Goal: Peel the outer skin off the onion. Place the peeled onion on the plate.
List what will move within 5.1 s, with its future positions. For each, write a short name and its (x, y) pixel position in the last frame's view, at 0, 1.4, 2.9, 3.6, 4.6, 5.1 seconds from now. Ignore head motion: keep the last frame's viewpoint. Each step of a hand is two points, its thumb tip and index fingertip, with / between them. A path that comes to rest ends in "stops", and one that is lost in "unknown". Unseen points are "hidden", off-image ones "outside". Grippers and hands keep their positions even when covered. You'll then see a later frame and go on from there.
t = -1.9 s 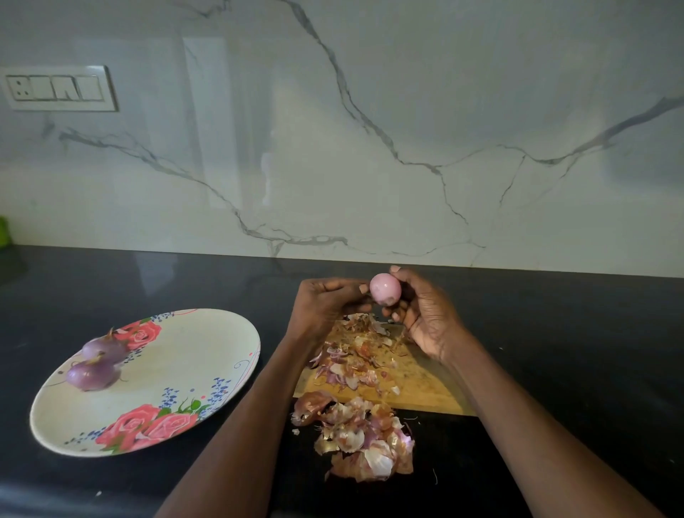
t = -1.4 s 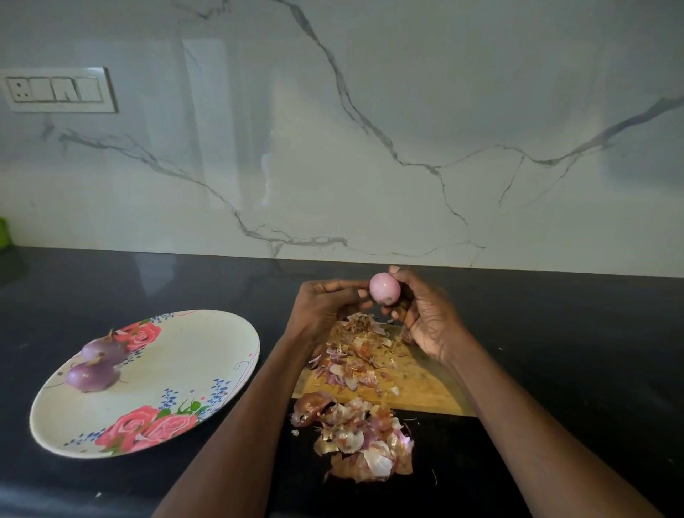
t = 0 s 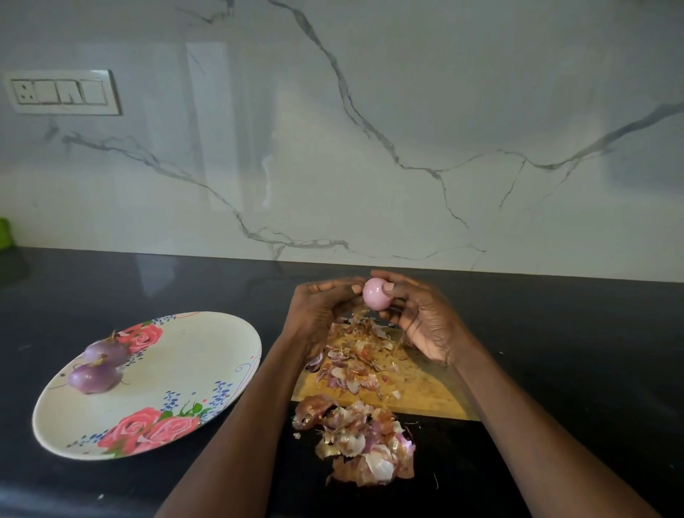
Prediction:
pale pink peeled onion: (376, 294) (373, 284) (118, 341) (82, 367) (182, 359) (182, 359)
small red onion: hidden hidden (413, 354) (413, 354) (402, 307) (382, 294)
left hand: (356, 292)/(362, 288) (371, 283)/(379, 290) (120, 358)/(106, 338) (93, 371)/(43, 355) (358, 283)/(364, 281) (374, 292)/(379, 285)
right hand: (385, 291)/(373, 278) (384, 275)/(371, 295) (187, 338)/(171, 346) (185, 366)/(172, 362) (399, 319)/(400, 283) (384, 313)/(384, 283)

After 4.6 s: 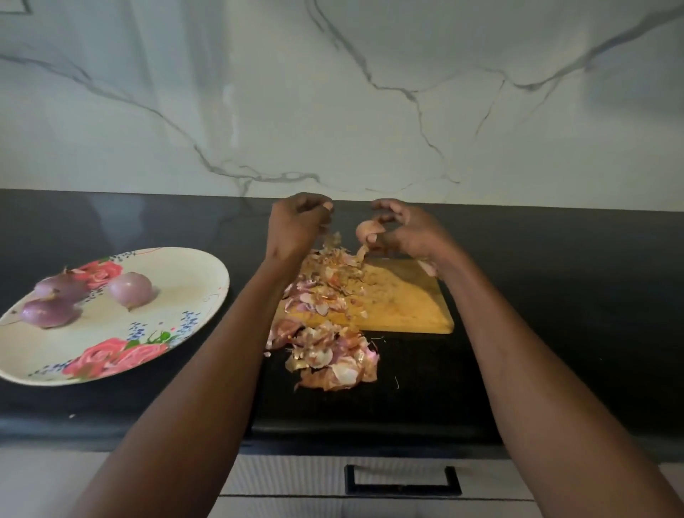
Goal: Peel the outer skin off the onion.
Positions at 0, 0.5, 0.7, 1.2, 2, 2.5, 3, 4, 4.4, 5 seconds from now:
small red onion: (370, 232) (349, 217) (346, 216) (349, 228) (336, 225) (342, 220) (348, 220) (344, 216) (335, 212) (348, 208)
left hand: (326, 210)/(331, 208) (342, 217)/(347, 211) (336, 214)/(342, 211) (345, 220)/(353, 228) (341, 203)/(340, 224) (343, 213)/(346, 221) (346, 206)/(349, 222) (338, 193)/(347, 224) (314, 197)/(320, 222) (342, 217)/(345, 198)
right hand: (368, 245)/(369, 210) (353, 239)/(352, 209) (339, 237)/(349, 205) (362, 216)/(355, 227) (335, 225)/(333, 212) (342, 216)/(338, 205) (350, 213)/(342, 206) (347, 205)/(343, 211) (339, 215)/(332, 205) (357, 210)/(353, 197)

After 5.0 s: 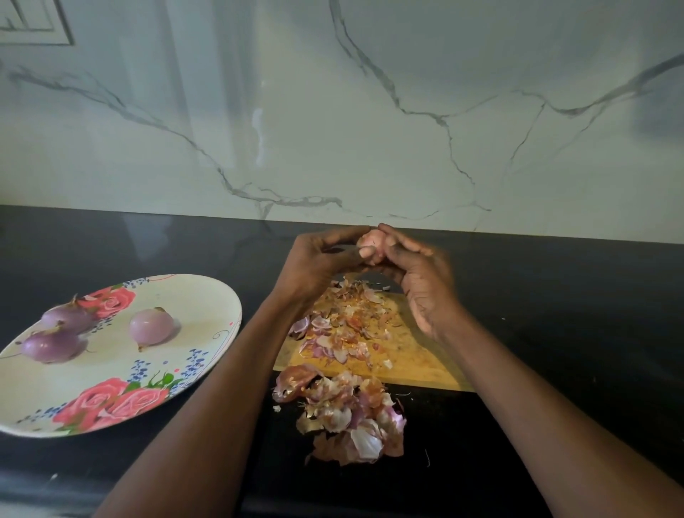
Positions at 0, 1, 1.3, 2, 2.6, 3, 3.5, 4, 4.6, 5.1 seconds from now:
small red onion: (374, 246) (369, 252) (370, 260) (373, 258) (370, 253) (374, 259) (370, 261) (377, 259) stops
left hand: (367, 254)/(370, 232) (355, 238)/(371, 248) (357, 243)/(361, 262) (364, 261)/(363, 256) (349, 247)/(361, 242) (345, 249)/(353, 262) (326, 250)/(332, 263) (365, 255)/(368, 255) (357, 256)/(359, 258) (342, 252)/(349, 238)
right hand: (383, 246)/(379, 231) (362, 265)/(365, 239) (366, 260)/(371, 241) (363, 269)/(370, 241) (368, 267)/(373, 242) (367, 265)/(375, 245) (372, 272)/(369, 245) (377, 264)/(377, 248) (367, 273)/(370, 249) (377, 264)/(375, 252)

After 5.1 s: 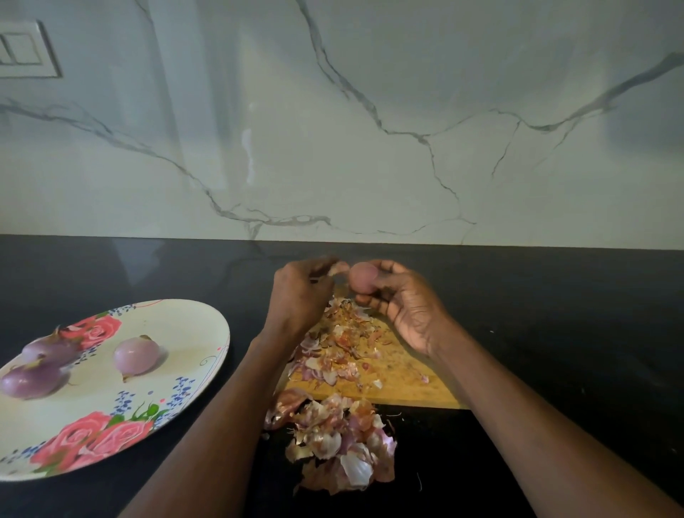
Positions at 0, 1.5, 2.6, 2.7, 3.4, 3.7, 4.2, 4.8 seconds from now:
left hand: (329, 271)/(336, 257) (327, 270)/(324, 296) (346, 271)/(354, 265) (348, 268)/(353, 263) (348, 273)/(349, 263) (343, 273)/(348, 266) (346, 275)/(349, 276) (332, 271)/(339, 274)

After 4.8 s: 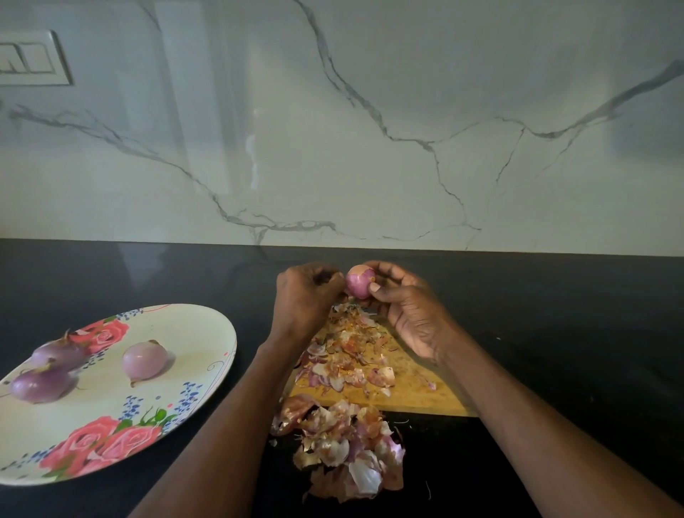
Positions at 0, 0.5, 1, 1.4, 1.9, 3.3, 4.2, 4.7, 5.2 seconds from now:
small red onion: (360, 281) (368, 280) (364, 281) (364, 281) (366, 278) (369, 278) (364, 280) (366, 283) (374, 278)
left hand: (339, 276)/(346, 280) (356, 279)/(355, 268) (359, 282)/(355, 267) (356, 280)/(352, 267) (349, 277)/(351, 269) (341, 273)/(347, 273) (348, 290)/(348, 292) (343, 290)/(347, 297) (340, 275)/(344, 285)
right hand: (366, 294)/(362, 270) (368, 290)/(369, 268) (359, 291)/(362, 266) (363, 290)/(366, 267) (368, 291)/(367, 266) (363, 292)/(372, 265) (359, 289)/(369, 268) (358, 294)/(375, 273) (377, 281)/(378, 271)

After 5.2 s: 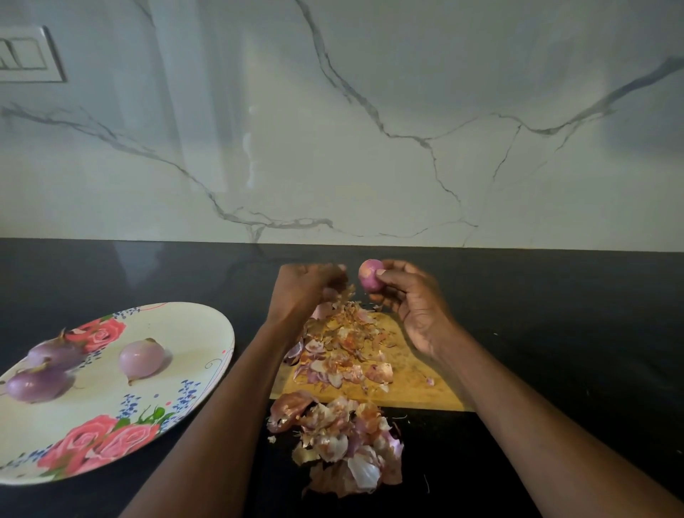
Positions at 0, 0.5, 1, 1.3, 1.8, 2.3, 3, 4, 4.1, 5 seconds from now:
small red onion: (372, 274) (365, 279) (364, 277) (365, 277) (368, 284) (367, 279) (366, 280) (360, 292) (360, 292) (361, 280)
left hand: (337, 272)/(341, 281) (355, 283)/(354, 271) (348, 278)/(351, 267) (342, 274)/(346, 268) (334, 272)/(347, 268) (352, 272)/(356, 276) (351, 282)/(357, 264) (350, 279)/(351, 287) (349, 278)/(350, 287) (349, 283)/(353, 278)
right hand: (375, 278)/(376, 267) (359, 283)/(366, 267) (364, 282)/(368, 264) (366, 284)/(371, 262) (364, 282)/(368, 271) (360, 287)/(362, 267) (360, 289)/(361, 267) (361, 288)/(349, 286) (361, 289)/(350, 287) (364, 290)/(363, 270)

